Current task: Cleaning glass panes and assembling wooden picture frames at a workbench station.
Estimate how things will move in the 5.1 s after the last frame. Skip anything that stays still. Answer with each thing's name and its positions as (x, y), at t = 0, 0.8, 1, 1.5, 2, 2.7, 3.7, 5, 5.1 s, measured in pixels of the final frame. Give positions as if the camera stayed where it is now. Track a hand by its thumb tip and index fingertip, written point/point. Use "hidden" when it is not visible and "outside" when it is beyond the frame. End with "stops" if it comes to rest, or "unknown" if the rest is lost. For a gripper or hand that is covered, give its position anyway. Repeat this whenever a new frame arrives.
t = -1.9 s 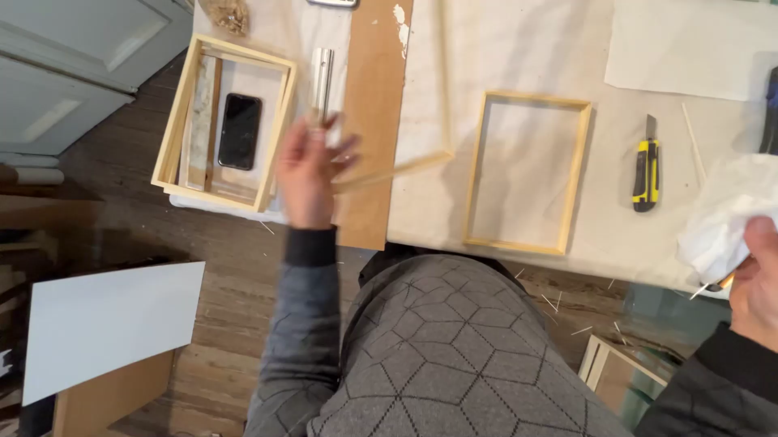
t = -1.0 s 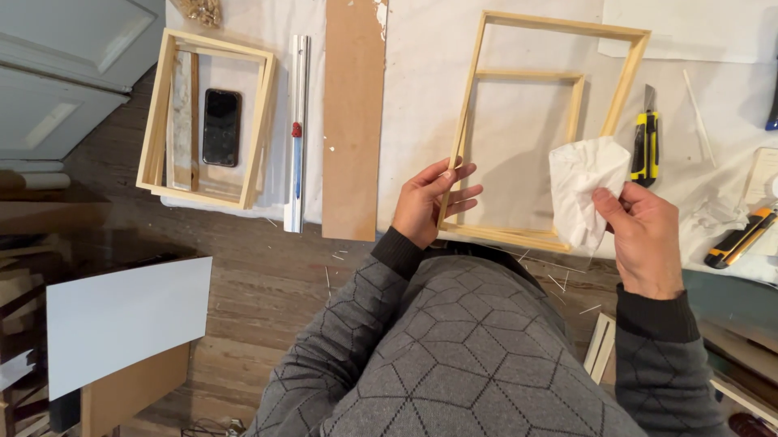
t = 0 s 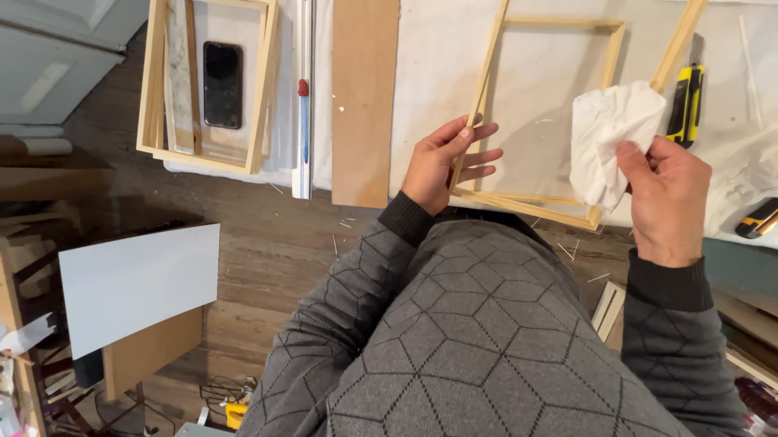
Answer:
light wooden picture frame: (565, 91) (582, 88) (571, 112) (545, 122) (573, 124) (523, 115) (520, 128) (499, 123) (497, 122)
clear glass pane: (565, 91) (582, 88) (571, 112) (536, 121) (573, 124) (523, 115) (520, 128) (499, 123) (497, 122)
white paper towel: (611, 140) (638, 136) (632, 148) (594, 178) (696, 187) (633, 163) (587, 168) (581, 127) (579, 127)
left hand: (466, 129)/(480, 116) (470, 145)/(489, 124) (447, 107)/(463, 80) (462, 112)/(475, 86) (477, 106)/(487, 79) (441, 94)/(444, 71) (442, 106)/(445, 77) (426, 75)/(430, 53) (425, 75)/(428, 53)
right hand: (622, 145)/(621, 142) (663, 138)/(672, 157) (650, 150)/(669, 165) (607, 178)/(630, 193) (750, 157)/(675, 131) (676, 149)/(627, 119) (581, 172)/(586, 153) (577, 129)/(577, 116) (575, 129)/(575, 116)

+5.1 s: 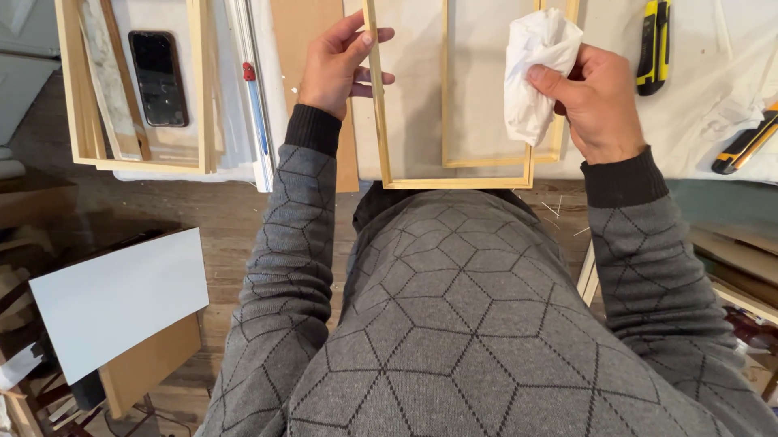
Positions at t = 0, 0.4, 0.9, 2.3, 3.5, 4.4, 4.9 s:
light wooden picture frame: (453, 78) (451, 74) (454, 68) (355, 75) (351, 63) (343, 64) (340, 71)
clear glass pane: (453, 78) (451, 74) (454, 68) (355, 75) (358, 62) (343, 64) (340, 71)
white paper towel: (539, 70) (525, 79) (521, 87) (375, 116) (469, 71) (368, 82) (316, 89)
left hand: (370, 35)/(371, 10) (369, 43)/(378, 31) (389, 47)/(396, 42) (315, 140)/(323, 123) (349, 106)/(331, 84) (295, 85)/(285, 65) (304, 80)/(290, 64)
right hand: (534, 73)/(533, 59) (521, 80)/(522, 62) (517, 87)/(523, 65) (386, 80)/(368, 65) (468, 70)/(480, 57) (377, 72)/(377, 51) (303, 66)/(295, 54)

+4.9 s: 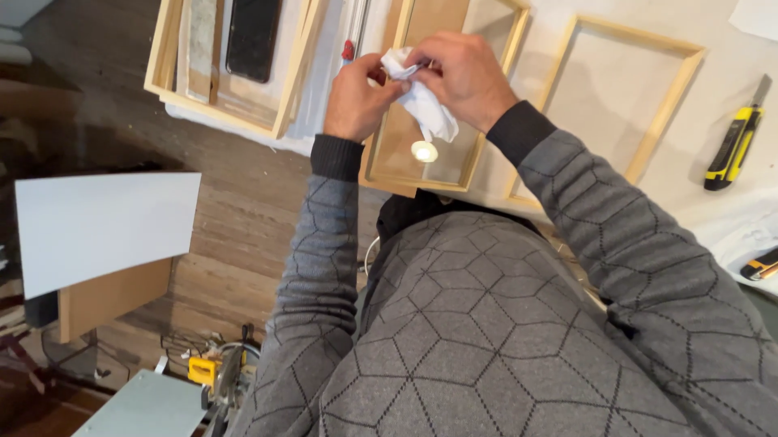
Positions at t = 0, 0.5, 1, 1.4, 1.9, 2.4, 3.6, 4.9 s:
light wooden picture frame: (444, 87) (448, 87) (445, 80) (450, 58) (444, 60) (440, 58) (506, 95) (525, 115)
clear glass pane: (444, 87) (448, 87) (445, 80) (450, 58) (444, 60) (440, 58) (510, 98) (531, 117)
white paper towel: (422, 100) (405, 110) (433, 43) outside outside outside (555, 82) (500, 101)
left hand: (407, 86)/(395, 64) (402, 85)/(394, 60) (409, 79)/(396, 44) (409, 59)/(399, 44) (409, 37)/(400, 35) (407, 38)/(401, 38) (498, 135)/(481, 62) (513, 134)/(493, 141)
right hand: (417, 74)/(416, 61) (415, 105)/(420, 90) (443, 28)/(453, 18) outside outside outside (594, 52)/(605, 50) (758, 209)/(767, 203)

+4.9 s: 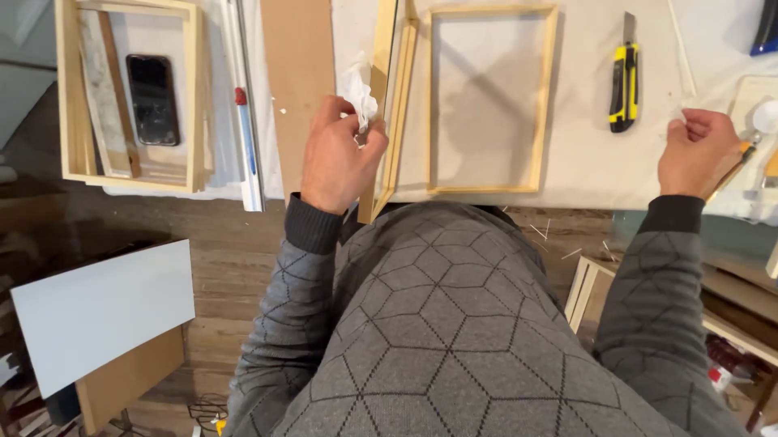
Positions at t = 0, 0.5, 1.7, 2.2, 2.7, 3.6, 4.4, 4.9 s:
light wooden picture frame: (387, 103) (379, 97) (386, 86) (381, 76) (379, 82) (399, 82) (356, 79) (345, 84)
clear glass pane: (393, 103) (382, 97) (392, 85) (391, 71) (395, 76) (416, 87) stops
white paper towel: (357, 97) (355, 81) (351, 105) (356, 86) (356, 82) (308, 93) (331, 139) (312, 129)
small crumpled tissue wad: (683, 119) (508, 100) hidden (621, 131) stops
left hand: (379, 123)/(370, 135) (370, 121)/(346, 96) (373, 114)/(359, 118) (376, 96)/(364, 108) (377, 103)/(373, 94) (279, 83)/(297, 83) (305, 114)/(316, 115) (290, 107)/(294, 105)
right hand: (680, 131)/(686, 122) (518, 100)/(524, 91) outside (393, 76)/(403, 4) (386, 91)/(423, 3) (405, 96)/(446, 95) stops

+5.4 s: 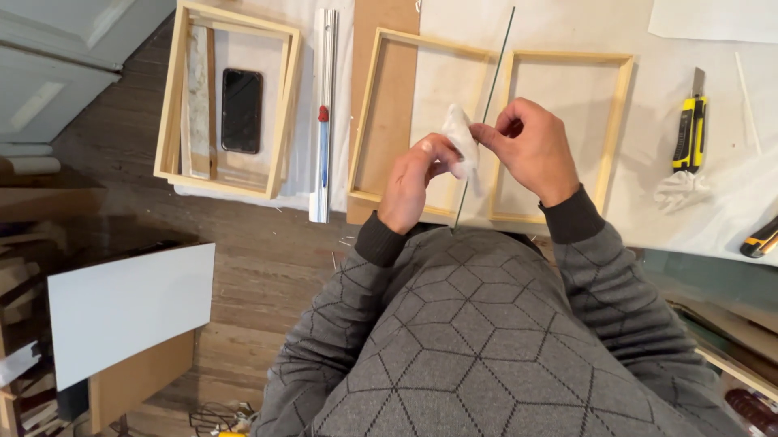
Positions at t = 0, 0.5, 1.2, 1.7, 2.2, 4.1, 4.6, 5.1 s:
clear glass pane: (481, 124) (485, 100) (473, 88) (462, 82) (478, 73) hidden hidden hidden
white paper towel: (459, 143) (478, 139) (467, 148) (448, 148) (453, 127) outside hidden hidden
left hand: (437, 141)/(451, 161) (474, 146)/(453, 126) (465, 153)/(448, 143) (448, 150)/(431, 141) (435, 143)/(437, 119) outside outside (456, 149)/(453, 144)
right hand: (474, 129)/(502, 136) (513, 102)/(531, 117) outside unknown

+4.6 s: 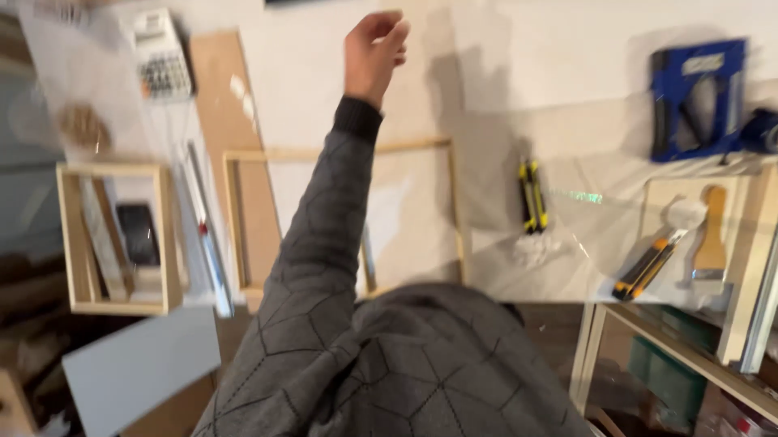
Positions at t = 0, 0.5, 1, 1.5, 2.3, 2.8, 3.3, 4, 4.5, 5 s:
light wooden picture frame: (411, 218) (411, 218) (411, 218) (411, 218) (411, 218) (411, 218) (411, 218) (392, 246) (394, 242) (397, 239)
clear glass pane: hidden hidden hidden (351, 223) (351, 213) (351, 211) (360, 231) (391, 247) (393, 243) (396, 240)
long crumpled white tissue: hidden hidden (462, 351) (377, 325) (365, 300) (361, 295) (521, 350) (455, 314) (466, 308) (462, 310)
left hand: (403, 28)/(400, 23) (296, 229)/(297, 223) (317, 137)/(326, 130) (319, 131)/(330, 126) (319, 132)/(332, 129) (321, 135)/(330, 132) (292, 184)/(291, 176) (358, 329)/(352, 307) (354, 323)/(352, 305) (358, 318)/(354, 302)

